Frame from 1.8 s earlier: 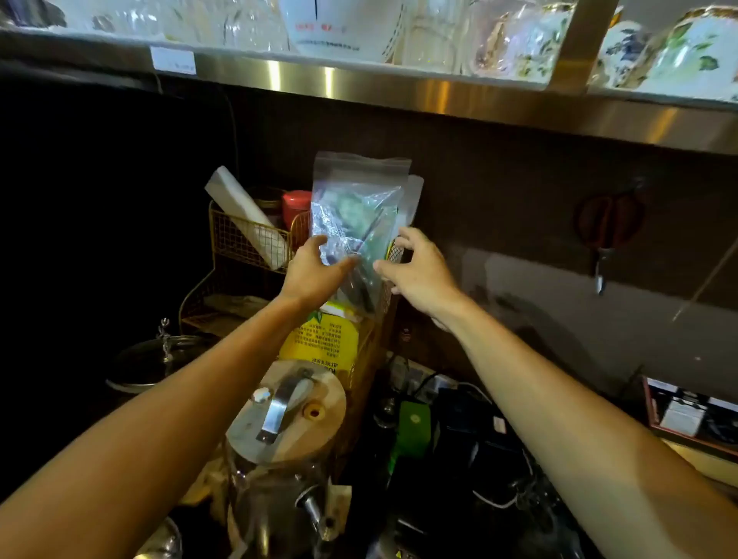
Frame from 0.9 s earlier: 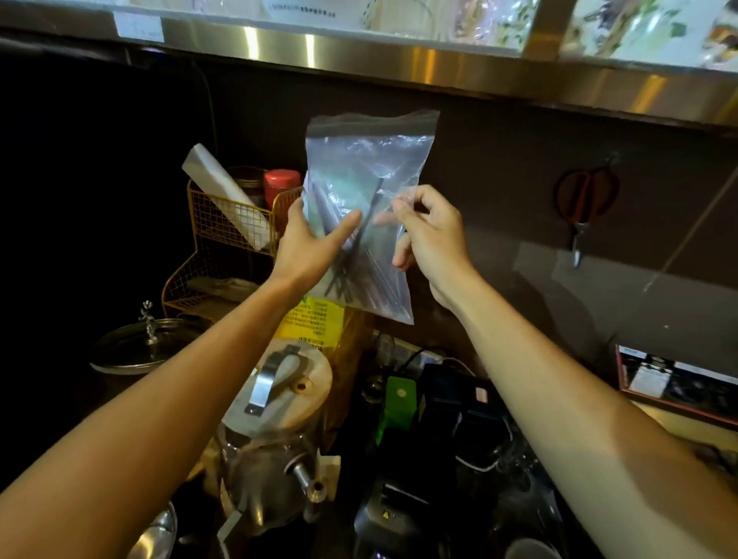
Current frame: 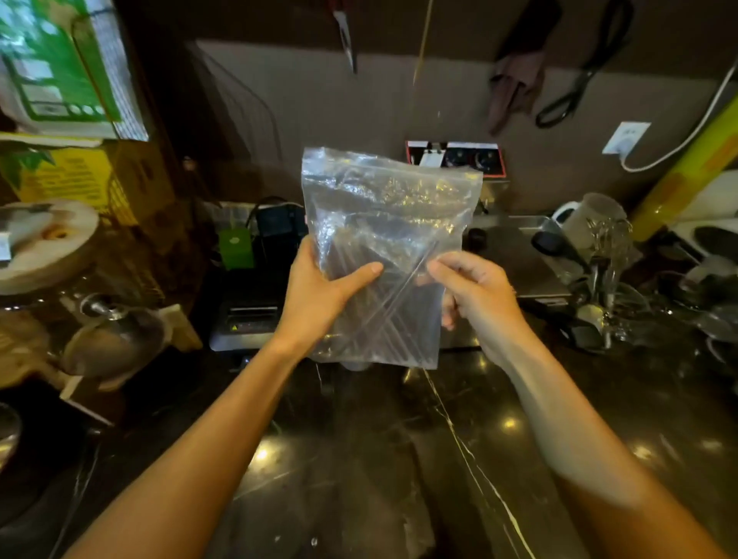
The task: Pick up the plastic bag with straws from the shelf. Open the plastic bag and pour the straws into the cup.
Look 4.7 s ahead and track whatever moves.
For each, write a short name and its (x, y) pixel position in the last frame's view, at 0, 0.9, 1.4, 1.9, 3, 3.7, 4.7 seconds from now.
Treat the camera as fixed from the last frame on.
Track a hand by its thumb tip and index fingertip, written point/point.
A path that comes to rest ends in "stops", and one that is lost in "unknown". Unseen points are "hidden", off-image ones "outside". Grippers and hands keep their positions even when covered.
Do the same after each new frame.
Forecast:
clear zip plastic bag: (383, 259) (402, 400) (406, 405) (415, 390) (431, 376) (433, 379) (429, 397)
bunch of wrapped brown straws: (378, 300) (401, 426) (404, 428) (408, 411) hidden hidden hidden
left hand: (376, 268)/(342, 232) (385, 408)/(378, 398) (366, 367)/(370, 354) (397, 371)/(405, 351) (408, 403)/(420, 401) (411, 405)/(422, 393) (405, 390)/(410, 390)
right hand: (432, 265)/(423, 269) (444, 401)/(441, 404) (454, 387)/(461, 376) (436, 340)/(425, 370) (413, 380)/(421, 411) (422, 397)/(418, 415) (440, 393)/(451, 414)

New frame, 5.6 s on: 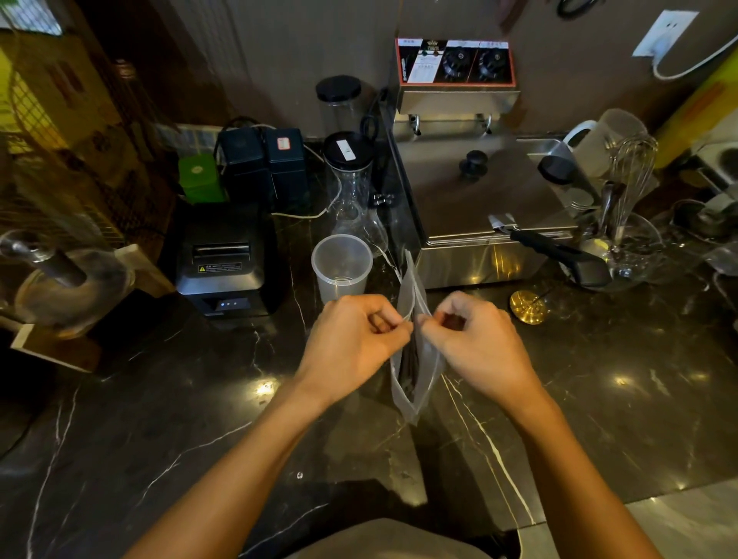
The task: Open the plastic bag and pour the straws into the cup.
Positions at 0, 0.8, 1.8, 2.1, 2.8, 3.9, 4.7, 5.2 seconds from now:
clear zip plastic bag: (415, 343) (409, 334) (399, 283) (406, 275) (421, 255) (416, 221) (400, 203) (384, 190)
bunch of wrapped brown straws: (409, 360) (404, 350) (405, 310) (417, 293) (434, 268) (411, 242) (375, 245) (356, 241)
left hand: (408, 326)/(407, 330) (426, 327)/(416, 308) (378, 280)/(390, 272) (341, 246)/(358, 234) (322, 238)/(325, 230) (321, 236)/(323, 231) (314, 254)/(318, 253) (305, 257)/(309, 255)
right hand: (421, 317)/(433, 334) (438, 315)/(438, 335) (446, 344)/(436, 343) (472, 317)/(450, 330) (511, 266)/(498, 265) (492, 201)/(485, 189) (467, 160)/(463, 142) (446, 126)/(432, 113)

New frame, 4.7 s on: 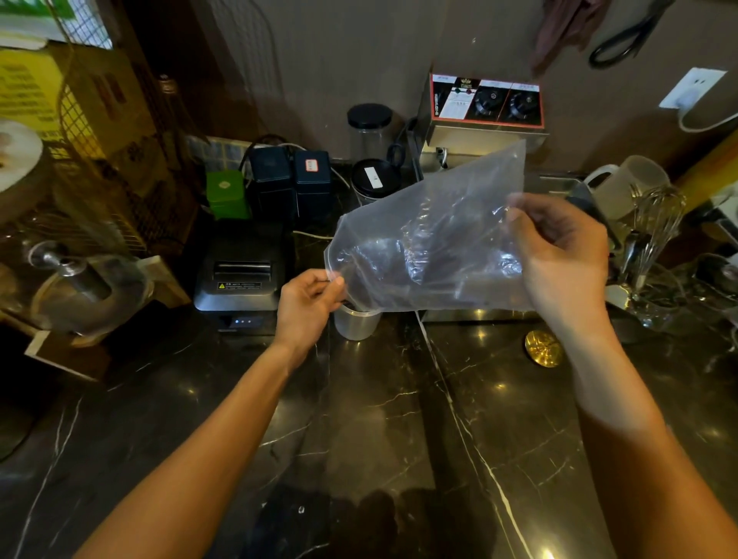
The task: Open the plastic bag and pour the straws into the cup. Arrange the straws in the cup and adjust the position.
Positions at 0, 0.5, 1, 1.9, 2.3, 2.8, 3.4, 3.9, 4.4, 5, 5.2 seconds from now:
clear zip plastic bag: (432, 242) (417, 229) (425, 212) (433, 185) (461, 164) (447, 194) (486, 209) (413, 344) (431, 410) (480, 399) (485, 406)
bunch of wrapped brown straws: (398, 277) (381, 272) (377, 267) (363, 282) (371, 279) stops
left hand: (338, 283)/(341, 280) (328, 285)/(332, 282) (338, 278)/(344, 279) (340, 270)/(344, 271) (348, 260)/(353, 260) (312, 240)/(326, 247) (327, 248)/(346, 247) (313, 328)/(311, 301) (369, 390)/(368, 382) (434, 379)/(426, 370) (443, 397)/(429, 372)
right hand: (508, 210)/(506, 192) (491, 175)/(478, 161) (508, 138)/(490, 113) (529, 99)/(510, 90) (582, 60)/(560, 41) (591, 121)/(573, 110) (668, 156)/(642, 142) (504, 309)/(489, 320) (498, 382)/(497, 394) (544, 389)/(567, 378) (543, 400)/(565, 386)

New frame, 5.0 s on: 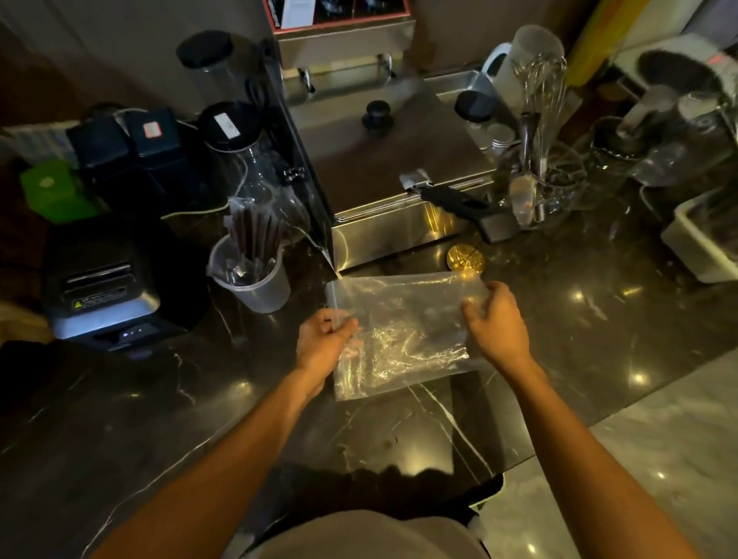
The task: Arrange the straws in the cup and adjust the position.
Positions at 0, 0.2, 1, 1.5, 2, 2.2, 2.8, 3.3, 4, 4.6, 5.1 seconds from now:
bunch of wrapped brown straws: (254, 239) (254, 239) (254, 239) (254, 239) (254, 253) (261, 271) (271, 293) (274, 285) (259, 290) stops
translucent plastic cup: (251, 274) (251, 274) (251, 274) (251, 274) (252, 288) (257, 304) (268, 324) (270, 327) (274, 323) stops
left hand: (356, 328)/(348, 320) (370, 342)/(353, 322) (305, 326)/(293, 323) (206, 279)/(190, 261) (222, 287)/(202, 267) (232, 308)/(210, 283) (274, 351)/(232, 296) (295, 338)/(250, 278) (244, 293)/(244, 293) (235, 292)/(227, 279) (263, 301)/(250, 279)
right hand: (464, 304)/(486, 285) (467, 314)/(487, 293) (405, 315)/(408, 303) (269, 304)/(296, 256) (247, 315)/(270, 257) (270, 330)/(274, 280) (288, 333)/(284, 297) (274, 305)/(256, 277) (261, 284)/(259, 281) (272, 288)/(279, 287) (265, 291)/(268, 292)

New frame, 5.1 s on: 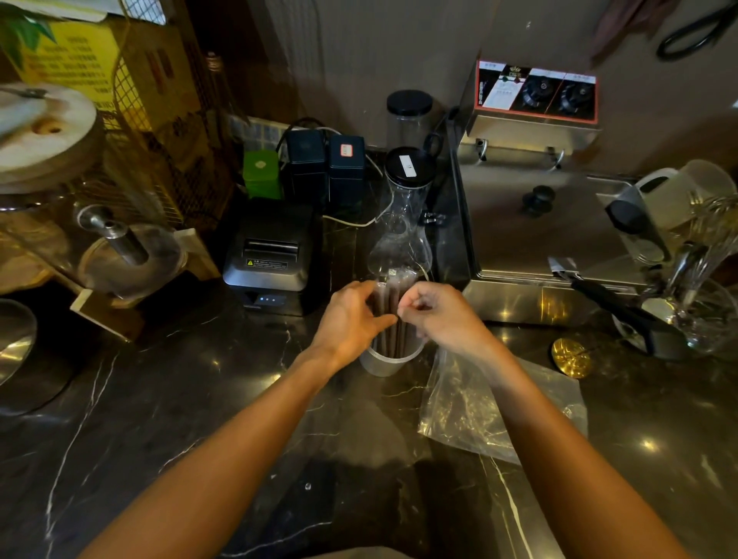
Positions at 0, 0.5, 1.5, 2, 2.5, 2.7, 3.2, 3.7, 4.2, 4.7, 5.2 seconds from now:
single wrapped brown straw: hidden hidden hidden (412, 312) (425, 297) (443, 268) (414, 283) (409, 272) (400, 298) hidden hidden
left hand: (395, 319)/(390, 296) (385, 305)/(390, 293) (389, 304)/(391, 261) (387, 306)/(387, 279) (384, 296)/(358, 256) (381, 290)/(379, 270) (418, 291)/(426, 259) (411, 283)/(414, 284) (397, 312)/(392, 313) (392, 312)/(374, 311) (393, 304)/(383, 281)
right hand: (398, 311)/(401, 313) (400, 303)/(407, 312) (403, 296)/(397, 280) (417, 287)/(411, 284) (437, 266)/(430, 270) (464, 226)/(458, 232) (450, 244)/(437, 249) (426, 272)/(418, 265) (412, 298)/(422, 309) (410, 297)/(417, 306) (400, 297)/(418, 315)

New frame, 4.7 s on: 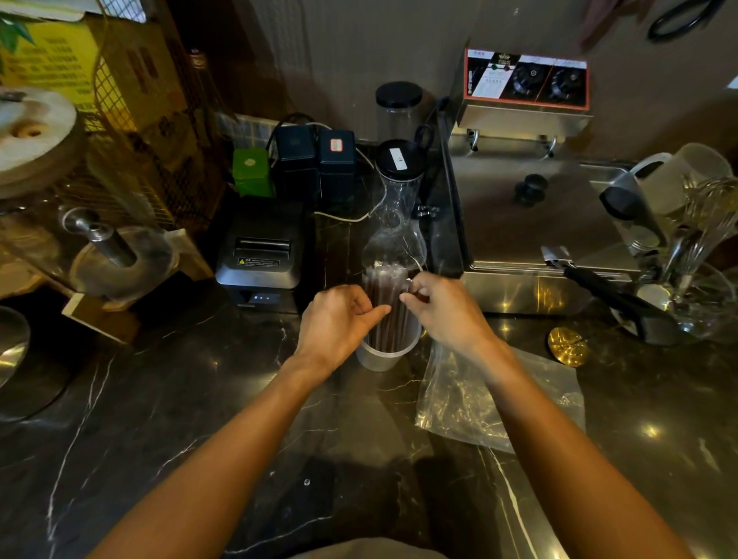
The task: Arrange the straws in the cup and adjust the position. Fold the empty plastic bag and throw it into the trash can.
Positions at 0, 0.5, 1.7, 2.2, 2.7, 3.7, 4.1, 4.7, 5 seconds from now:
clear zip plastic bag: (498, 394) (498, 394) (498, 394) (498, 394) (498, 394) (506, 409) (484, 391) (458, 391) (451, 401)
bunch of wrapped brown straws: (389, 309) (387, 309) (385, 308) (390, 283) (399, 242) (409, 257) stops
translucent plastic cup: (386, 337) (386, 337) (385, 336) (390, 309) (398, 268) (416, 295) stops
left hand: (384, 306)/(367, 306) (386, 298)/(376, 276) (371, 321)/(369, 302) (366, 290)/(370, 287) (377, 253)/(379, 252) (412, 394)/(416, 338) (450, 376)/(455, 366) (451, 338)/(456, 341) (448, 337)/(438, 350)
right hand: (402, 291)/(409, 299) (392, 291)/(410, 309) (403, 307)/(409, 298) (420, 292)/(416, 293) (426, 263)/(422, 258) (438, 402)/(447, 407) (493, 394)/(501, 409) (513, 377)/(513, 384) (512, 372)/(513, 385)

